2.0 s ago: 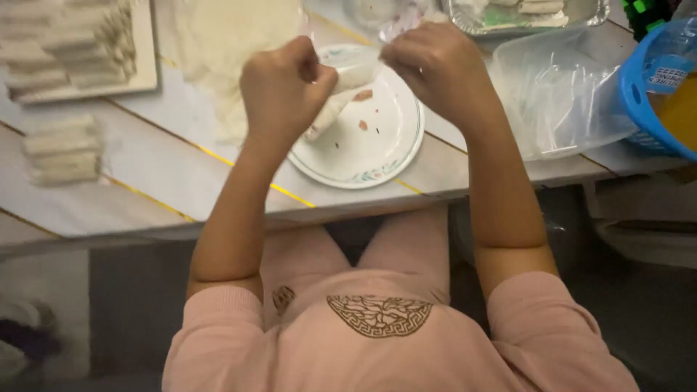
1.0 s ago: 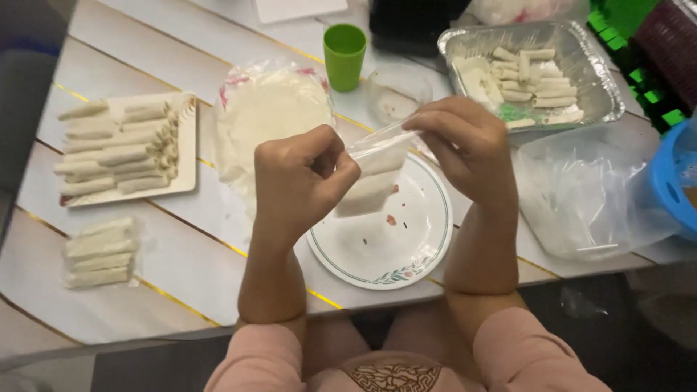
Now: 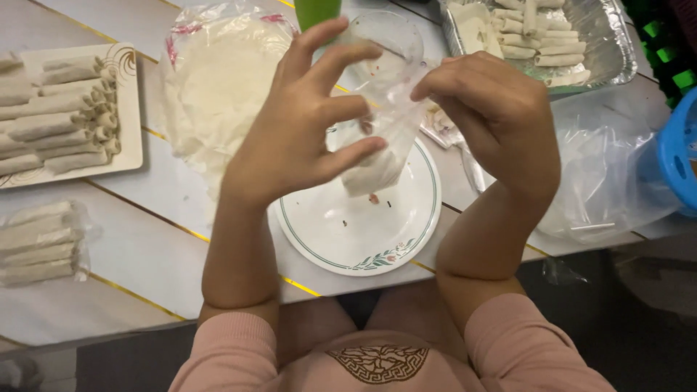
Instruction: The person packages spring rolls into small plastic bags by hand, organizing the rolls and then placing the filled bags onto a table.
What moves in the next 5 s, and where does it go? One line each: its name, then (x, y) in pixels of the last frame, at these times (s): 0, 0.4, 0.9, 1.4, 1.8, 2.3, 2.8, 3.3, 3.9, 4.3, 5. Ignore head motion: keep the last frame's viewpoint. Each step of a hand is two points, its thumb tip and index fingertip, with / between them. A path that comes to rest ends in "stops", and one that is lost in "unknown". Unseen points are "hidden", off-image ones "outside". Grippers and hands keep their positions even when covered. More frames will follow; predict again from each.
clear plastic bag of spring rolls: (379, 155) (341, 170) (361, 153) (347, 148) (370, 137) (375, 104) (351, 93) (352, 83) (335, 123) (349, 113) (353, 108)
left hand: (390, 138)/(362, 126) (362, 124)/(323, 128) (355, 106)/(317, 115) (347, 109)/(312, 106) (353, 156)/(369, 89) (372, 95)/(372, 90) (350, 88)/(339, 58) (370, 67)/(357, 44) (344, 58)/(344, 58) (329, 87)/(325, 87) (321, 108)/(319, 75)
right hand: (430, 83)/(418, 99) (414, 90)/(406, 95) (421, 83)/(416, 85) (429, 60)/(411, 65) (431, 52)/(411, 59) (430, 35)/outside (361, 90)/(357, 64) (355, 90)/(348, 43) (347, 71)/(335, 70) (356, 53)/(342, 58) (378, 43)/(370, 65)

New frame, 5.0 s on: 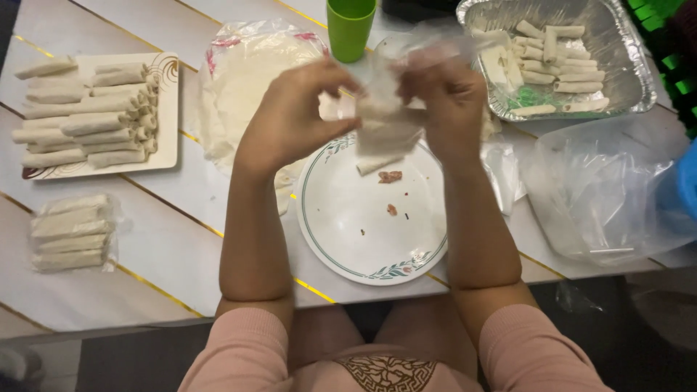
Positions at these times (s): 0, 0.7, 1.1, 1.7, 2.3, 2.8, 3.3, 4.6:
clear plastic bag of spring rolls: (388, 128) (424, 119) (410, 145) (438, 159) (433, 156) (412, 94) (389, 76) (375, 53)
left hand: (358, 126)/(359, 96) (422, 123)/(406, 127) (380, 106)/(395, 109) (403, 105)/(396, 111) (434, 133)/(445, 120) (404, 68)/(411, 46) (391, 65)/(383, 36) (387, 94)/(358, 9)
right hand: (417, 69)/(408, 90) (453, 69)/(443, 72) (464, 79)/(456, 63) (461, 82)/(451, 94) (501, 35)/(464, 50) (495, 37)/(431, 11) (403, 89)/(414, 17) (403, 90)/(419, 29)

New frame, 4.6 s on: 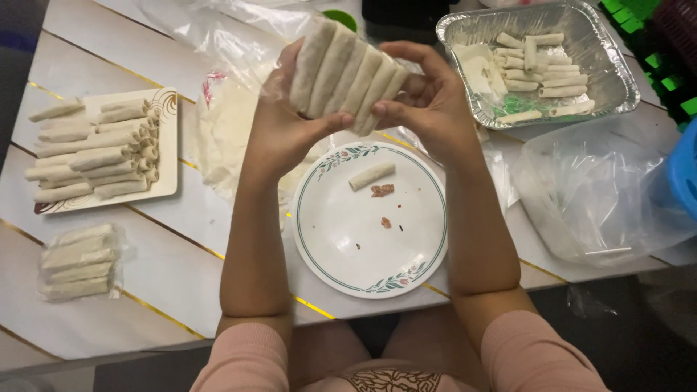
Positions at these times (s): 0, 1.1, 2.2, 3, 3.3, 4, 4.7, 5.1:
clear plastic bag of spring rolls: (343, 78) (399, 80) (391, 113) (393, 112) (405, 113) (404, 112) (409, 110) (434, 95)
left hand: (355, 115)/(323, 41) (371, 120)/(362, 97) (385, 130)/(377, 50) (326, 108)/(351, 29) (362, 137)/(389, 62) (362, 133)/(355, 27) (351, 134)/(356, 31) (340, 134)/(364, 49)
right hand: (372, 110)/(383, 53) (410, 84)/(404, 53) (444, 58)/(413, 45) (464, 50)/(431, 33) (473, 47)/(438, 33) (474, 48)/(437, 32) (484, 44)/(446, 32) (530, 33)/(493, 16)

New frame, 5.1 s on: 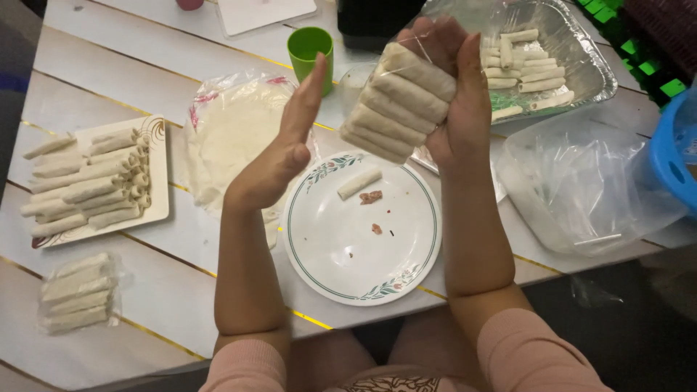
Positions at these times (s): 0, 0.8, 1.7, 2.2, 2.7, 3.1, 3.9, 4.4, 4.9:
clear plastic bag of spring rolls: (397, 102) (405, 98) (418, 88) (422, 87) (408, 94) (398, 100) (372, 120) (394, 103) (408, 97)
left hand: (303, 149)/(326, 65) (334, 167)/(364, 95) (304, 153)/(333, 77) (325, 166)/(363, 100) (327, 172)/(355, 88) (334, 175)/(361, 96) (327, 174)/(349, 83) (315, 175)/(335, 78) (333, 175)/(350, 89)
right hand: (478, 38)/(443, 25) (483, 32)/(443, 25) (503, 27)/(450, 24) (508, 31)/(468, 17) (493, 29)/(439, 32) (475, 38)/(443, 24) (434, 53)/(401, 47) (473, 39)/(434, 31) (489, 33)/(435, 41)

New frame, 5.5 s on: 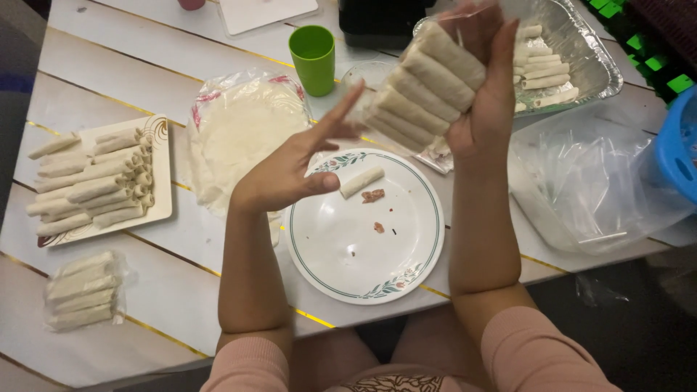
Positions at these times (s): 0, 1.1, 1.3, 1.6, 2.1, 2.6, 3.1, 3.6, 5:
clear plastic bag of spring rolls: (425, 87) (352, 153) (344, 156) (326, 179) (347, 180) (331, 204) (346, 192) (341, 197) (348, 197)
left hand: (334, 179)/(357, 87) (328, 107)/(329, 99) (332, 112)/(315, 82) (333, 117)/(323, 118) (325, 151)/(331, 148) (324, 156)/(297, 172) (328, 168)/(303, 180) (330, 171)/(297, 182) (346, 181)/(336, 174)
right hand: (515, 26)/(470, 14) (364, 92)/(358, 84) (358, 101)/(355, 98) (363, 113)/(374, 84) (356, 126)/(353, 124) (365, 158)/(369, 156) (376, 155)/(375, 161) (372, 149)/(366, 156) (370, 150)/(366, 155)

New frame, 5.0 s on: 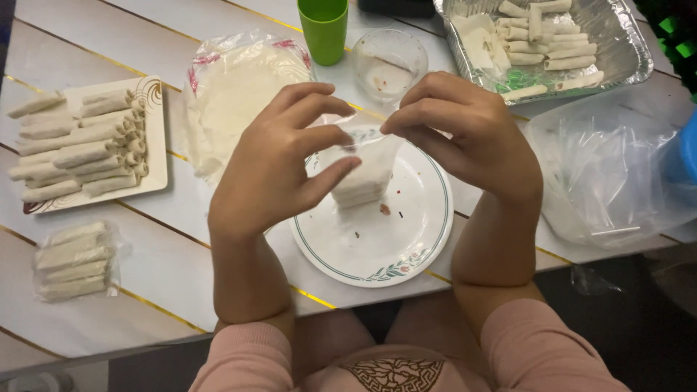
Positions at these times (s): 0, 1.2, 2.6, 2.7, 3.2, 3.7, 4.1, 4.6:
clear plastic bag of spring rolls: (363, 176) (352, 170) (387, 129) (401, 120) (410, 138) (371, 121) (369, 112) (376, 110)
left hand: (361, 159)/(350, 150) (337, 129)/(313, 144) (358, 170)/(385, 125) (381, 161)/(406, 119) (414, 127)/(433, 123) (361, 74)/(381, 74) (361, 81)/(356, 40) (380, 113)/(391, 99)
right hand: (391, 124)/(387, 130) (390, 112)/(388, 119) (417, 59)/(418, 55) (428, 46)/(441, 36) (533, 6)/outside (385, 81)/(371, 62) (393, 44)/(365, 42) (403, 36)/(372, 49)

